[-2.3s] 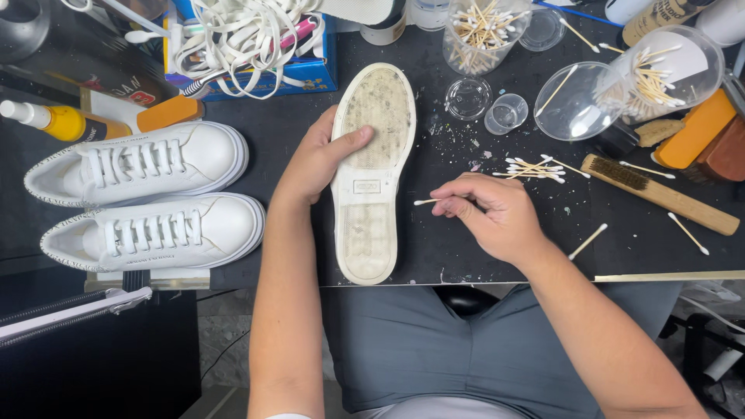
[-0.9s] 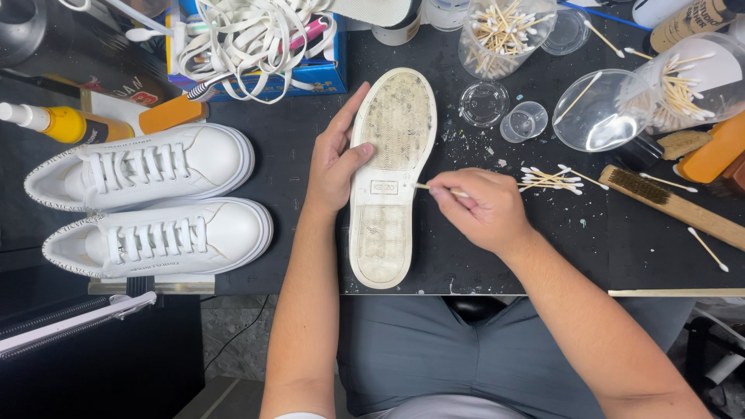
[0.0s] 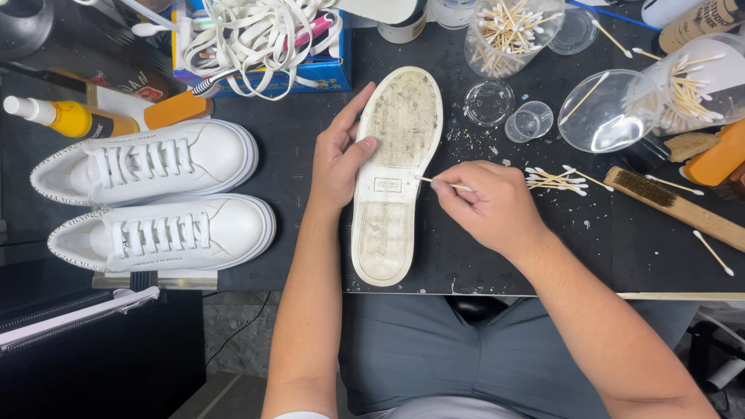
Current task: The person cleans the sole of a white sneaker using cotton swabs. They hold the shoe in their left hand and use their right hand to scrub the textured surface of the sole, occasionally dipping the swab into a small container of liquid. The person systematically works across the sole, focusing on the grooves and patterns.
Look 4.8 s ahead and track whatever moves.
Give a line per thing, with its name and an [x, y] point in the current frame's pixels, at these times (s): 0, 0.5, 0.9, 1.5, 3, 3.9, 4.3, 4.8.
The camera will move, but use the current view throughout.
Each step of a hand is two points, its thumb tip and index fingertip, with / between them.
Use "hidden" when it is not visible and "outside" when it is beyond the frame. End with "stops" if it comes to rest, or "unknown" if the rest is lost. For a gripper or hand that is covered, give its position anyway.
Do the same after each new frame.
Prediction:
wooden cotton swab: [445, 183] [439, 186] [439, 202] [444, 183] [514, 155] hidden hidden hidden
wooden cotton swab: hidden hidden hidden hidden hidden hidden [565, 179] [552, 125]
left hand: [373, 144]/[371, 88] [374, 145]/[371, 89] [374, 143]/[370, 88] [377, 144]/[371, 89] [375, 142]/[369, 91] [367, 142]/[401, 96] [364, 143]/[397, 89] [364, 144]/[399, 78]
right hand: [440, 189]/[443, 184] [433, 191]/[437, 192] [421, 206]/[427, 205] [438, 187]/[441, 186] [515, 155]/[517, 156] [562, 206]/[558, 187] [562, 187]/[561, 173] [555, 132]/[560, 124]

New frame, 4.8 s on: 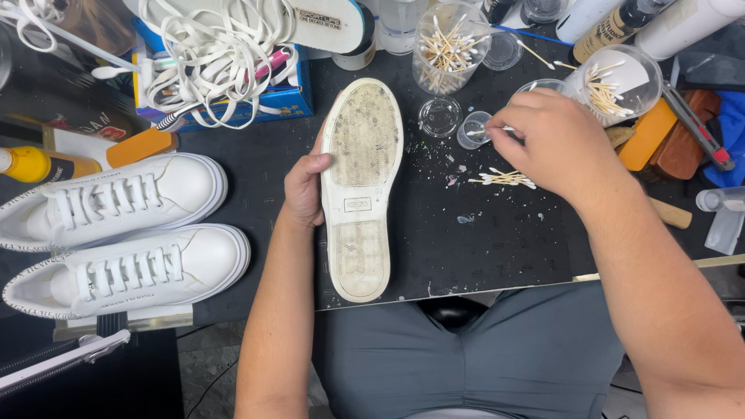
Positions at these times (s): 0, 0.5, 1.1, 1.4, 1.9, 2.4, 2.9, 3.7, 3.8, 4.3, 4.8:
wooden cotton swab: [491, 130] [494, 127] [415, 214] [410, 212] [410, 229] [409, 213] [411, 210] [407, 210] [406, 217] [411, 216] [408, 222]
right hand: [495, 136]/[498, 130] [496, 128]/[499, 125] [420, 212]/[415, 208] [409, 218]/[406, 210] [404, 229]/[404, 228] [406, 218]/[406, 219] [406, 213]/[407, 218] [398, 211]/[402, 213] [396, 215]/[402, 217] [400, 214]/[408, 217] [399, 223]/[403, 224]

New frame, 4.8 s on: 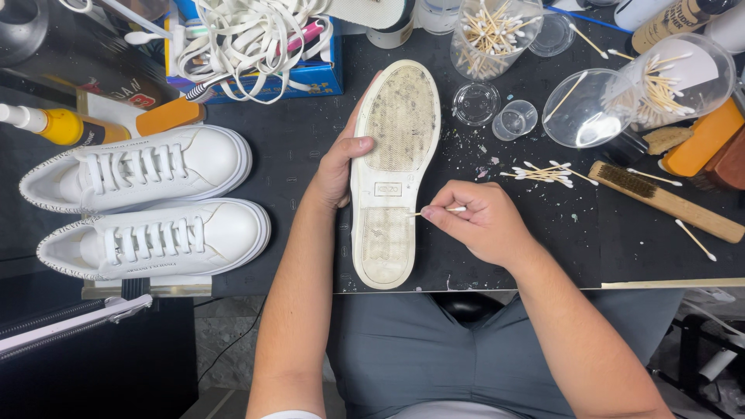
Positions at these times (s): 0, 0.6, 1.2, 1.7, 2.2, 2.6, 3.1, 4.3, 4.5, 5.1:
wooden cotton swab: [436, 212] [477, 188] [525, 119] [444, 214] [437, 228] [433, 239] [437, 219] [436, 223] [433, 223] [429, 231]
right hand: [427, 212]/[431, 214] [476, 190]/[475, 188] [518, 119]/[528, 115] [440, 213]/[439, 215] [433, 232]/[431, 230] [425, 237]/[428, 239] [431, 221]/[434, 226] [427, 228]/[431, 231] stops

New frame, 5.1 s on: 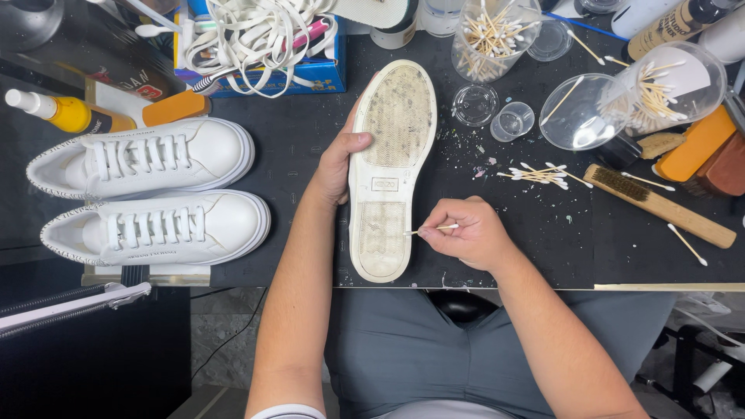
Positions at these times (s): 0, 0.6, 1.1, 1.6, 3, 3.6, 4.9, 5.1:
white sneaker with dirty sole: [389, 171] [391, 172] [396, 170] [400, 161] [398, 149] stops
wooden cotton swab: [431, 229] [430, 237] [556, 120] [535, 123] [455, 211] [455, 227] [457, 223] [456, 217]
left hand: [366, 139]/[383, 84] [368, 138]/[392, 103] [373, 149]/[395, 99] [369, 159]/[394, 99] [367, 139]/[405, 118] [369, 137]/[405, 118] [369, 136]/[409, 108] [370, 139]/[414, 112]
right hand: [424, 229]/[429, 232] [429, 238]/[430, 233] [550, 126]/[558, 117] [529, 126]/[536, 122] [453, 214]/[450, 207] [447, 229]/[446, 222] stops

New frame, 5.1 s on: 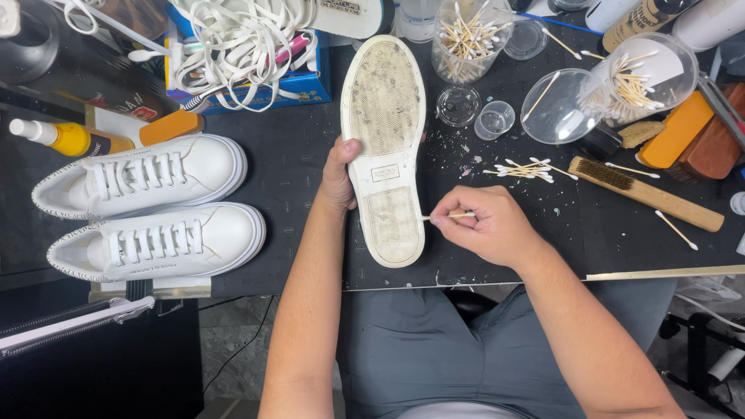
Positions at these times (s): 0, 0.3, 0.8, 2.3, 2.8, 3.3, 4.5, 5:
white sneaker with dirty sole: [384, 151] [385, 151] [385, 150] [386, 153] [385, 153] hidden [389, 153] [347, 133]
wooden cotton swab: [447, 216] [445, 216] [456, 222] [450, 237] [449, 236] [449, 247] [451, 249] [512, 119]
right hand: [437, 223]/[441, 221] [438, 224]/[439, 221] [448, 228]/[452, 222] [438, 242]/[436, 234] [439, 241]/[440, 237] [437, 250]/[440, 245] [445, 248]/[442, 244] [508, 124]/[507, 118]

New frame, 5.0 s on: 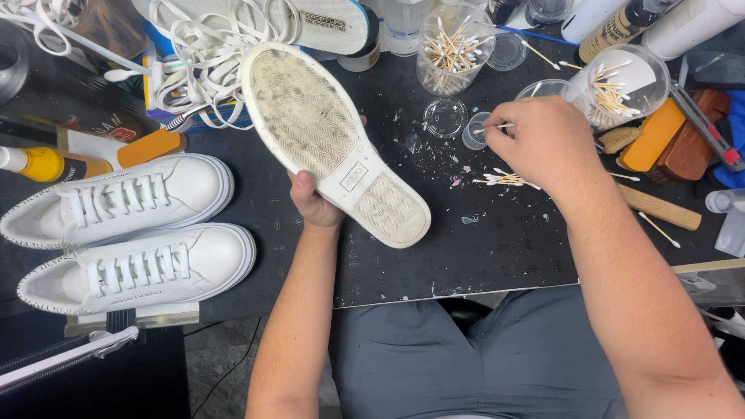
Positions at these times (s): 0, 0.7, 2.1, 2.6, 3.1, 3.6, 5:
wooden cotton swab: [494, 127] [457, 200] [443, 201] [444, 209] [445, 209] [441, 222] [483, 133]
left hand: [304, 174]/[319, 106] [304, 165]/[320, 100] [318, 157]/[341, 126] [329, 166]/[342, 126] [332, 167]/[342, 127] [331, 164]/[341, 128] [327, 158]/[343, 142]
right hand: [490, 132]/[489, 126] [446, 208]/[444, 199] [437, 207]/[435, 198] [438, 217]/[435, 206] [434, 215]/[432, 206] [431, 219]/[428, 214] [476, 137]/[477, 130]

